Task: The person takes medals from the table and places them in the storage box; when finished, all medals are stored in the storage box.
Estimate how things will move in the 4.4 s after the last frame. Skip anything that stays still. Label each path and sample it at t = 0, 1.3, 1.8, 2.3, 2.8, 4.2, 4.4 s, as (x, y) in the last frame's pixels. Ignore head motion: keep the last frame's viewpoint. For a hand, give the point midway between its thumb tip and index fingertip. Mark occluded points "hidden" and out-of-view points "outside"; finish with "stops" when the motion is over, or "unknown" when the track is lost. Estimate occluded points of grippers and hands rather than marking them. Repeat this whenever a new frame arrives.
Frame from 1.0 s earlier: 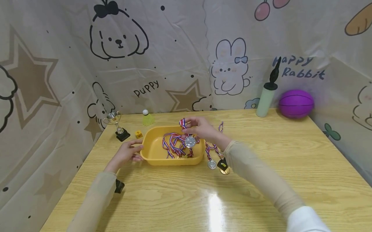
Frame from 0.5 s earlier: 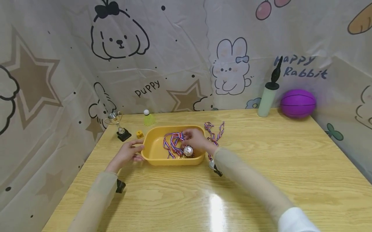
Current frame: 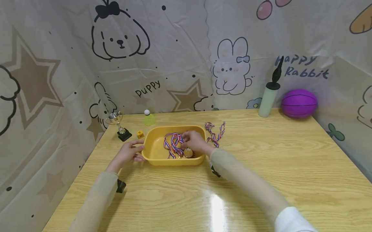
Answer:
right hand: (181, 141) (182, 136) (212, 134) (220, 148) (219, 152) (221, 152) (224, 151)

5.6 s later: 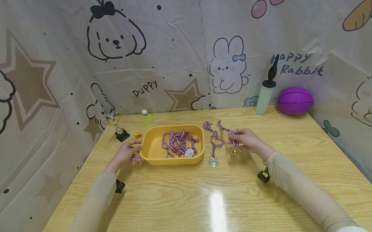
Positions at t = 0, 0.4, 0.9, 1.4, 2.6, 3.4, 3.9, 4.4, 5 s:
gold medal with striped ribbon: (235, 151) (230, 142) (220, 132) (198, 125) (179, 154) stops
right hand: (227, 136) (224, 127) (210, 115) (190, 108) (173, 140) (173, 145) (175, 142) (179, 136) (206, 129)

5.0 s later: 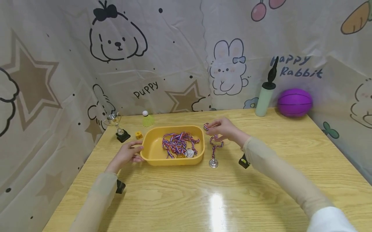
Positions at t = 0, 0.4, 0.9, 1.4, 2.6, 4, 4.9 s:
silver medal with striped ribbon: (213, 164) (213, 164) (213, 164) (213, 164) (219, 161) (217, 158) (213, 137)
right hand: (206, 129) (215, 141) (214, 148) (213, 150) (215, 147) (214, 142) (213, 121)

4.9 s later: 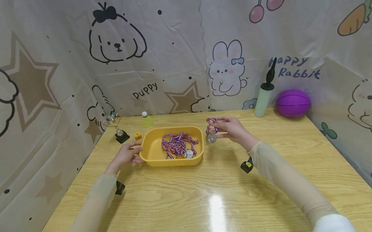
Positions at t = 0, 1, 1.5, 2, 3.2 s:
silver medal with striped ribbon: (212, 137) (165, 126) (160, 144) (163, 150) (164, 157)
right hand: (212, 121) (165, 108) (162, 127) (162, 137) (163, 144)

